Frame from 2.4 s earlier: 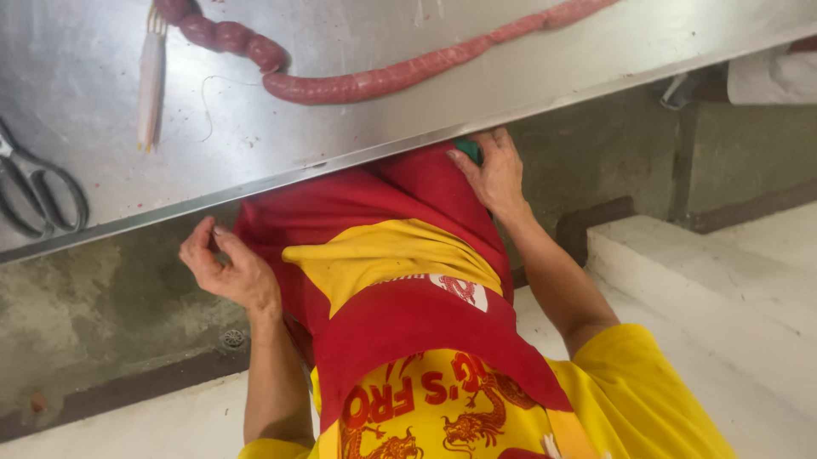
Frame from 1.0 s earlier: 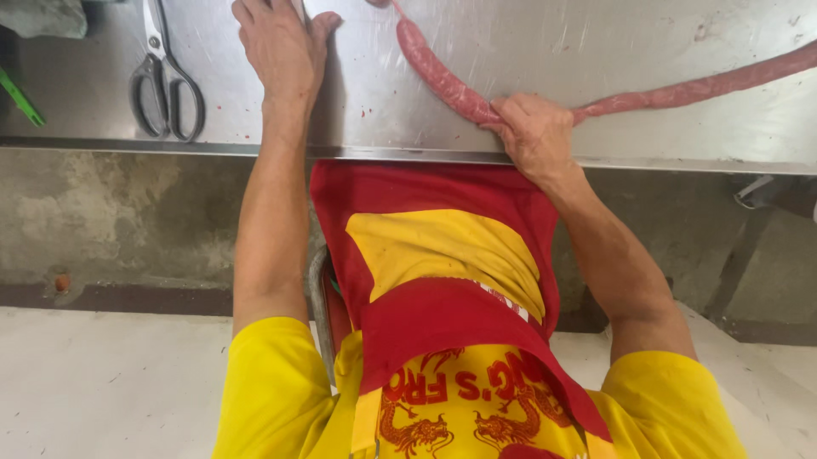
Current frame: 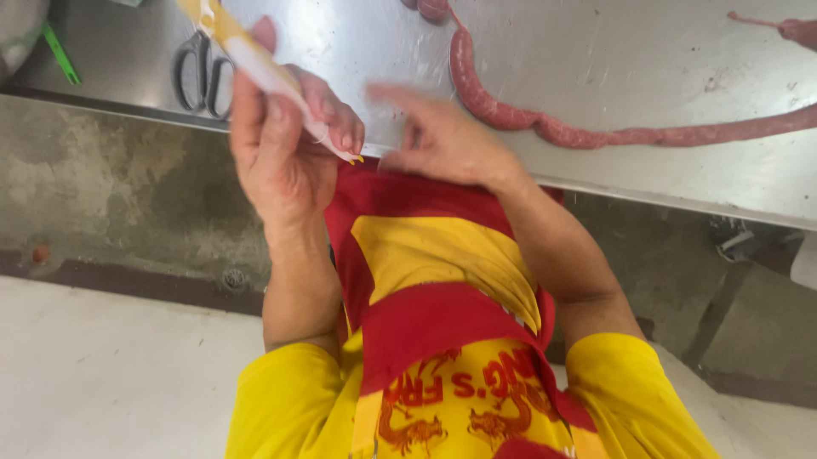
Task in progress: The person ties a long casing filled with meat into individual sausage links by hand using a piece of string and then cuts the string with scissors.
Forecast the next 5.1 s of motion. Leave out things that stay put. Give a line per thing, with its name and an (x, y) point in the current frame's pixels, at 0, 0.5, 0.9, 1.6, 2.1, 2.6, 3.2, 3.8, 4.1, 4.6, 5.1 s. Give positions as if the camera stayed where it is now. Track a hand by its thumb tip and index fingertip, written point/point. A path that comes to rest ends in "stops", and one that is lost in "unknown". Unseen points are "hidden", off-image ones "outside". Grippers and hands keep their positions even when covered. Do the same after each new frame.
long meat-filled sausage casing: (543, 125) (549, 128) (551, 134) (534, 133) (544, 130) (539, 130) (537, 121) (538, 129) (581, 127) (537, 130) (537, 131)
yellow netting needle with white string: (262, 70) (451, 57) (556, 21) (418, 47) (422, 51) (435, 67) (294, 230) (35, 349) (327, 83) (475, 40) (420, 19)
left hand: (267, 115)/(258, 52) (426, 85)/(427, 47) (527, 64)/(523, 49) (390, 109)/(393, 57) (431, 74)/(426, 43) (431, 100)/(429, 48) (341, 226)/(371, 179) (112, 328)/(132, 305) (320, 129)/(313, 86) outside (407, 50)/(408, 23)
right hand: (397, 169)/(387, 113) (453, 101)/(462, 65) (441, 129)/(446, 90) (443, 122)/(437, 96) (445, 106)/(452, 86) (452, 106)/(451, 90) (424, 109)/(447, 103) (423, 102)/(432, 102) (465, 97)/(482, 83) (425, 110)/(432, 81) (437, 126)/(438, 90)

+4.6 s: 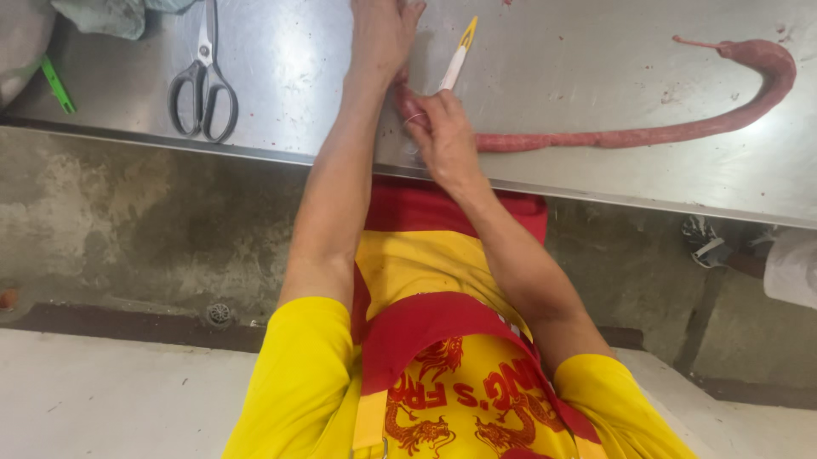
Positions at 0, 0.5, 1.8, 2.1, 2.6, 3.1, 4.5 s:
long meat-filled sausage casing: (517, 142) (517, 143) (501, 137) (503, 139) (544, 137) (515, 153) (502, 141)
yellow netting needle with white string: (454, 66) (405, 44) (295, 128) (352, 155) (361, 129) (474, 89) (425, 162)
left hand: (420, 1)/outside (396, 72)/(395, 49) (312, 162)/(334, 118) (351, 183)/(376, 146) (350, 152)/(345, 119) (475, 87)/(464, 68) (426, 189)/(443, 177)
right hand: (412, 129)/(417, 102) (423, 144)/(423, 110) (397, 129)/(415, 122) (402, 131)/(409, 127) (451, 129)/(459, 104) (420, 157)/(425, 122) (413, 135)/(432, 129)

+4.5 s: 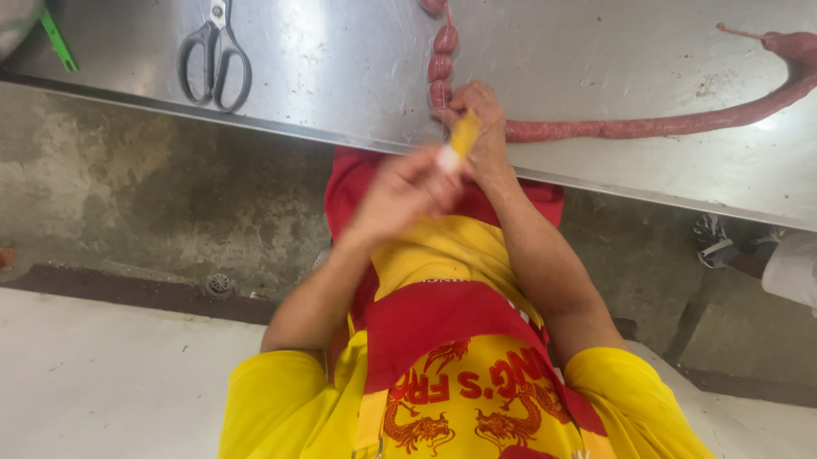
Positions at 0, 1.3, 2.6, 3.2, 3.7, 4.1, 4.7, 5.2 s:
long meat-filled sausage casing: (530, 131) (553, 136) (528, 135) (519, 131) (507, 131) (531, 134) (524, 137) (529, 132)
yellow netting needle with white string: (454, 150) (476, 82) (396, 32) (200, 391) outside (395, 145) (494, 63) (404, 95)
left hand: (453, 179)/(471, 167) (455, 88)/(451, 66) (425, 63)/(419, 31) (262, 408)/(285, 420) (25, 445)/(121, 358) (381, 160)/(377, 134) (477, 62)/(473, 52) (391, 92)/(393, 73)
right hand: (435, 118)/(456, 113) (471, 112)/(479, 96) (444, 103)/(459, 85) (431, 109)/(453, 98) (373, 143)/(362, 107) (452, 116)/(462, 95) (439, 141)/(443, 104) (446, 124)/(439, 101)

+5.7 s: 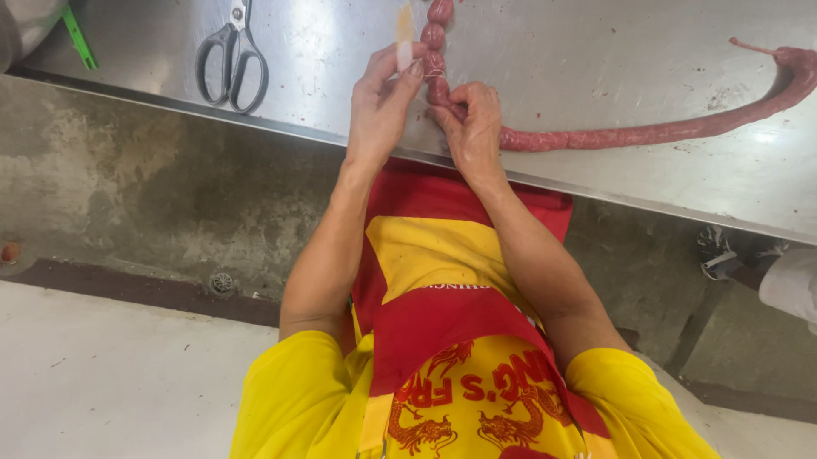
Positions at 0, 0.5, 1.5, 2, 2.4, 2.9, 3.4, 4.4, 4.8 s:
long meat-filled sausage casing: (521, 140) (525, 133) (544, 146) (546, 147) (533, 143) (528, 139) (511, 120) (559, 144) (547, 142)
yellow netting needle with white string: (405, 51) (254, 353) (505, 80) (413, 91) (420, 53) (366, 259) (333, 101) (438, 100) (473, 109)
left hand: (417, 67)/(423, 48) (285, 353)/(358, 302) (493, 85)/(482, 59) (398, 116)/(398, 97) (431, 79)/(428, 60) (394, 294)/(412, 255) (332, 154)/(326, 119) (421, 116)/(428, 92) (469, 119)/(474, 87)
right hand: (435, 111)/(455, 103) (435, 105)/(451, 93) (463, 132)/(470, 101) (470, 147)/(471, 117) (443, 133)/(463, 112) (445, 122)/(466, 108) (492, 88)/(493, 93) (480, 145)/(480, 119) (471, 140)/(482, 117)

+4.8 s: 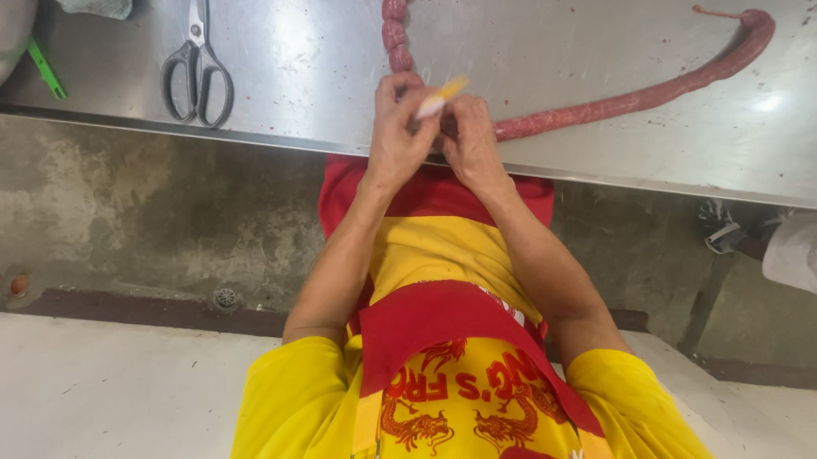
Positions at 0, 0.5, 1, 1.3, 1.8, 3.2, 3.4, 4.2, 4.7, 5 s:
long meat-filled sausage casing: (511, 129) (513, 121) (532, 118) (516, 148) (511, 145) (512, 143) (509, 148) (528, 142) (541, 132) (536, 141)
yellow netting needle with white string: (433, 103) (392, 237) (166, 158) (359, 198) (434, 110) (396, 94) (411, 67) (437, 175) (416, 156) (457, 120)
left hand: (431, 113)/(430, 81) (406, 256)/(420, 208) (207, 176)/(210, 143) (356, 205)/(354, 191) (431, 126)/(427, 93) (386, 127)/(391, 101) (412, 87)/(403, 51) (445, 184)/(441, 171) (404, 165)/(401, 144) (443, 132)/(445, 108)
right hand: (438, 134)/(444, 110) (427, 126)/(438, 113) (436, 106)/(445, 118) (429, 119)/(425, 131) (429, 121)/(419, 108) (428, 119)/(429, 113) (426, 112)/(425, 112) (434, 125)/(434, 125) (455, 111)/(451, 96) (456, 133)/(470, 97)

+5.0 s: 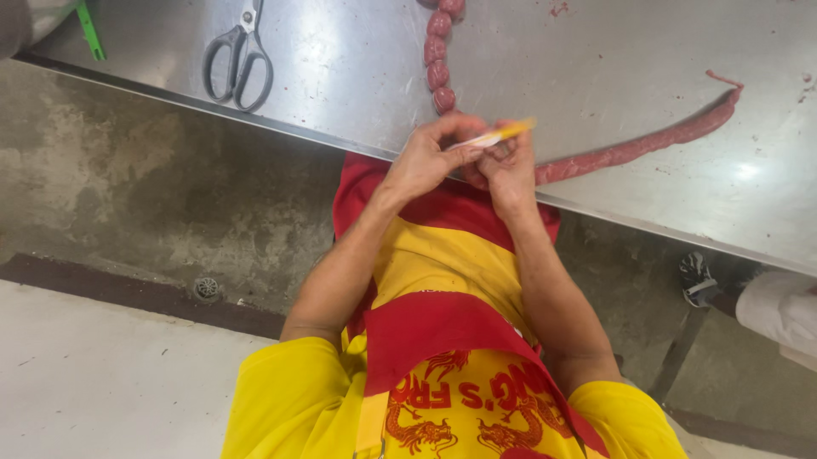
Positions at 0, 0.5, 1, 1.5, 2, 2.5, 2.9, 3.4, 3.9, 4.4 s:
long meat-filled sausage casing: (545, 173) (526, 171) (549, 165) (565, 161) (607, 156) (572, 144) (572, 144) (572, 144) (591, 153) (547, 175)
yellow netting needle with white string: (485, 140) (349, 118) (334, 83) (334, 83) (334, 83) (334, 83) (334, 83) (334, 83) (334, 83) (335, 68)
gray-handled scissors: (243, 45) (243, 45) (248, 44) (381, 156) (414, 163) (262, 62) (245, 47) (249, 80) (253, 47) (253, 47)
chain of tied sausage links: hidden hidden hidden hidden (414, 46) (432, 17) outside hidden hidden hidden
left hand: (473, 149)/(477, 127) (309, 88)/(333, 95) (242, 64)/(215, 34) (383, 181)/(387, 159) (405, 204)/(418, 158) (274, 75)/(236, 25) (279, 71)/(232, 23) (240, 65)/(228, 50) (473, 149)/(503, 127) (408, 119)/(406, 82)
right hand: (480, 153)/(499, 121) (448, 135)/(461, 134) (458, 125)/(450, 124) (457, 135)/(448, 125) (470, 137)/(460, 98) (421, 1)/outside outside unknown

